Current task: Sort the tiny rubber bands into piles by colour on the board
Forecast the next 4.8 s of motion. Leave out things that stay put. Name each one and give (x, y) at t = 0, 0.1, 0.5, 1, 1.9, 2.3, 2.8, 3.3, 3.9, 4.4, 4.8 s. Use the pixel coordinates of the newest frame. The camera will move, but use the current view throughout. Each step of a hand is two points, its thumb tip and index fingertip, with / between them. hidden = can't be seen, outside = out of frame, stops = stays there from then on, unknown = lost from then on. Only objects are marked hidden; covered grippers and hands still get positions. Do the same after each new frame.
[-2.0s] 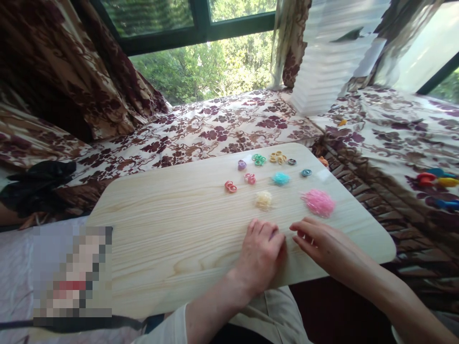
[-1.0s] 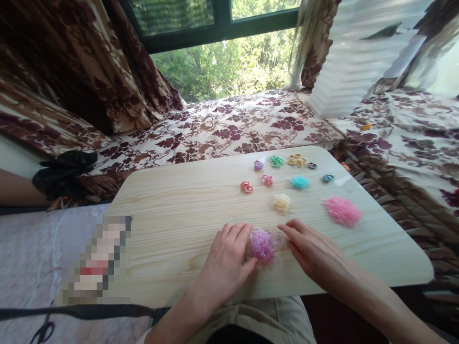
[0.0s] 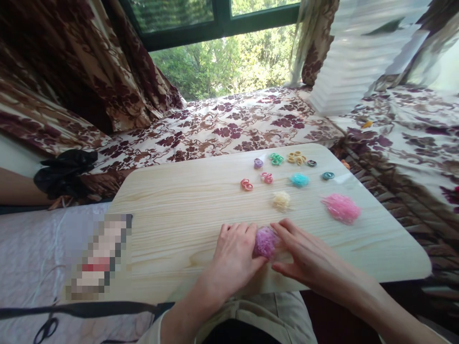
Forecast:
bunch of purple rubber bands: (266, 242) (268, 240) (267, 243) (266, 243) (268, 240) (270, 237) (283, 237) (273, 238) stops
tiny pink rubber band: hidden hidden hidden hidden hidden hidden hidden hidden hidden (280, 240) (293, 238)
left hand: (266, 254)/(261, 237) (266, 251)/(264, 238) (256, 254)/(256, 243) (246, 238)/(249, 239) (251, 226)/(255, 235) (256, 227)/(263, 232) (278, 230)/(287, 236) (270, 233)/(276, 241) (266, 230)/(268, 243) (264, 232)/(265, 247) (256, 231)/(260, 242)
right hand: (279, 257)/(270, 234) (277, 254)/(269, 239) (284, 247)/(278, 239) (286, 242)/(278, 239) (269, 228)/(263, 227) (281, 228)/(278, 233) (294, 232)/(288, 239) (290, 242)/(285, 234) (285, 241)/(282, 237) (282, 243)/(281, 249) (302, 236)/(301, 244)

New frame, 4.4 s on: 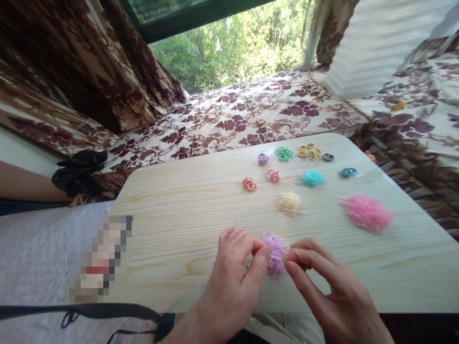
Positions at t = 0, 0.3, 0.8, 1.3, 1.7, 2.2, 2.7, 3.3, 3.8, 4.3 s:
bunch of purple rubber bands: (275, 253) (276, 253) (278, 254) (273, 252) (274, 249) (273, 251) (269, 251) (273, 252) (269, 251) (264, 252)
tiny pink rubber band: (285, 257) (302, 253) (390, 216) hidden hidden hidden hidden hidden hidden hidden
left hand: (266, 245)/(267, 264) (257, 243)/(261, 255) (258, 246)/(266, 243) (249, 250)/(258, 244) (263, 257)/(274, 251) (254, 249)/(262, 249) (249, 250)/(257, 250) (257, 242)/(262, 243) (250, 244)/(257, 236) (246, 244)/(253, 239)
right hand: (288, 261)/(287, 270) (314, 252)/(313, 261) (399, 218)/(393, 222) unknown

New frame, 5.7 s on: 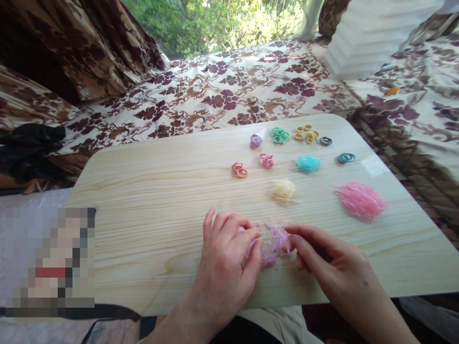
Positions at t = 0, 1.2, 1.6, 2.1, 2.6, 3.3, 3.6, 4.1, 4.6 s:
bunch of purple rubber bands: (271, 243) (254, 249) (250, 250) (256, 247) (264, 245) (263, 243) (268, 243) stops
tiny pink rubber band: hidden hidden hidden hidden hidden (301, 248) (296, 254) (316, 254) (384, 204)
left hand: (255, 237)/(265, 240) (235, 251)/(244, 244) (228, 254)/(236, 245) (231, 254)/(243, 246) (238, 255)/(248, 246) (235, 253)/(238, 234) (248, 251)/(253, 234) (253, 252)/(252, 232) (250, 250)/(250, 230)
right hand: (289, 236)/(280, 231) (261, 224)/(256, 230) (256, 223)/(257, 234) (278, 229)/(276, 238) (293, 231)/(287, 233) (307, 250)/(303, 249) (304, 254)/(301, 259) (326, 254)/(325, 265) (394, 207)/(385, 211)

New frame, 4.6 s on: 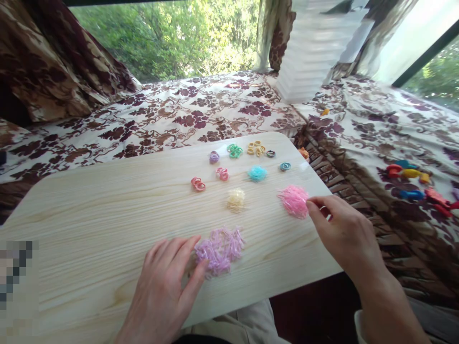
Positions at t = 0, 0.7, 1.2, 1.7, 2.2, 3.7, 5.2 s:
bunch of purple rubber bands: (219, 251) (219, 250) (217, 248) (217, 248) (219, 249) (209, 252) (224, 247)
left hand: (202, 259)/(203, 240) (197, 263)/(205, 247) (197, 263)/(205, 255) (200, 265)/(205, 259) (193, 254)/(199, 258) (190, 247)/(195, 254) (201, 247)/(210, 242)
right hand: (310, 202)/(308, 206) (242, 268)/(229, 267) (235, 264)/(222, 266) (235, 260)/(227, 259) (245, 257)/(238, 252) (221, 245)/(216, 252) (244, 243)/(245, 256)

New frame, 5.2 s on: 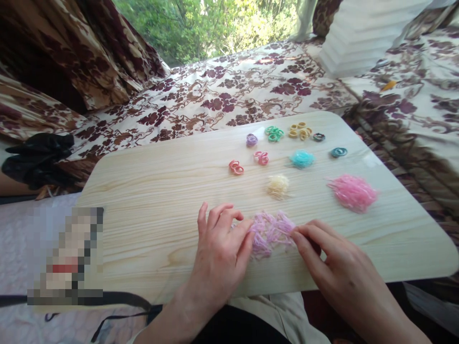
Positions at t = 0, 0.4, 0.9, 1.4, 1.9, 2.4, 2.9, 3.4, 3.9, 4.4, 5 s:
bunch of purple rubber bands: (271, 233) (267, 233) (265, 234) (266, 234) (269, 235) (267, 234) (270, 234) (262, 234) (259, 235) (263, 232) (254, 235)
left hand: (246, 230)/(254, 227) (240, 230)/(248, 221) (230, 235)/(238, 226) (248, 233)/(256, 231) (256, 231)/(266, 228) (253, 232)/(258, 226) (253, 226)/(257, 233) (243, 234)/(260, 231) (240, 237)/(259, 237) (251, 238)/(265, 236) (234, 245)/(251, 243)
right hand: (296, 233)/(294, 246) (373, 202)/(365, 206) (325, 239)/(316, 226) (284, 240)/(271, 236) (281, 227)/(274, 225) (303, 239)/(297, 239) (290, 242)/(290, 251) (285, 232)/(268, 229) (284, 229)/(267, 229) (279, 221)/(268, 222) (282, 243)/(268, 249)

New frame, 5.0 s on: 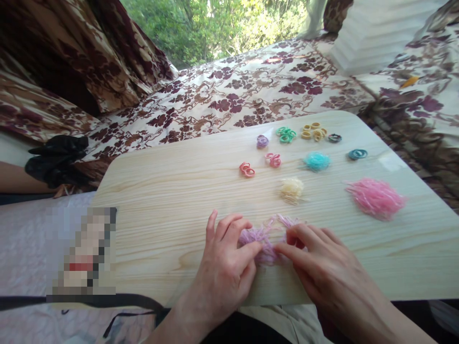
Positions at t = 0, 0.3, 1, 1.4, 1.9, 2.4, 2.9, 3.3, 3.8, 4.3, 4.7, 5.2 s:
bunch of purple rubber bands: (267, 241) (265, 242) (265, 243) (268, 243) (265, 244) (274, 242) (274, 246) (271, 244) (280, 245) (282, 242) (280, 244) (275, 245)
left hand: (247, 251)/(264, 250) (245, 252)/(262, 254) (242, 241)/(255, 235) (245, 241)/(258, 233) (237, 241)/(247, 224) (241, 246)/(255, 234) (250, 243)/(261, 226) (247, 241)/(259, 226) (259, 239)/(270, 224) (271, 239)/(267, 224) (260, 229)/(264, 236) (256, 229)/(261, 227)
right hand: (298, 251)/(283, 257) (297, 253)/(282, 258) (285, 224)/(284, 236) (291, 230)/(290, 239) (295, 234)/(286, 229) (308, 237)/(301, 231) (298, 243)/(292, 247) (293, 244)/(292, 255) (404, 201)/(393, 205) (329, 242)/(306, 235) (312, 238)/(294, 235) (291, 229)/(285, 235)

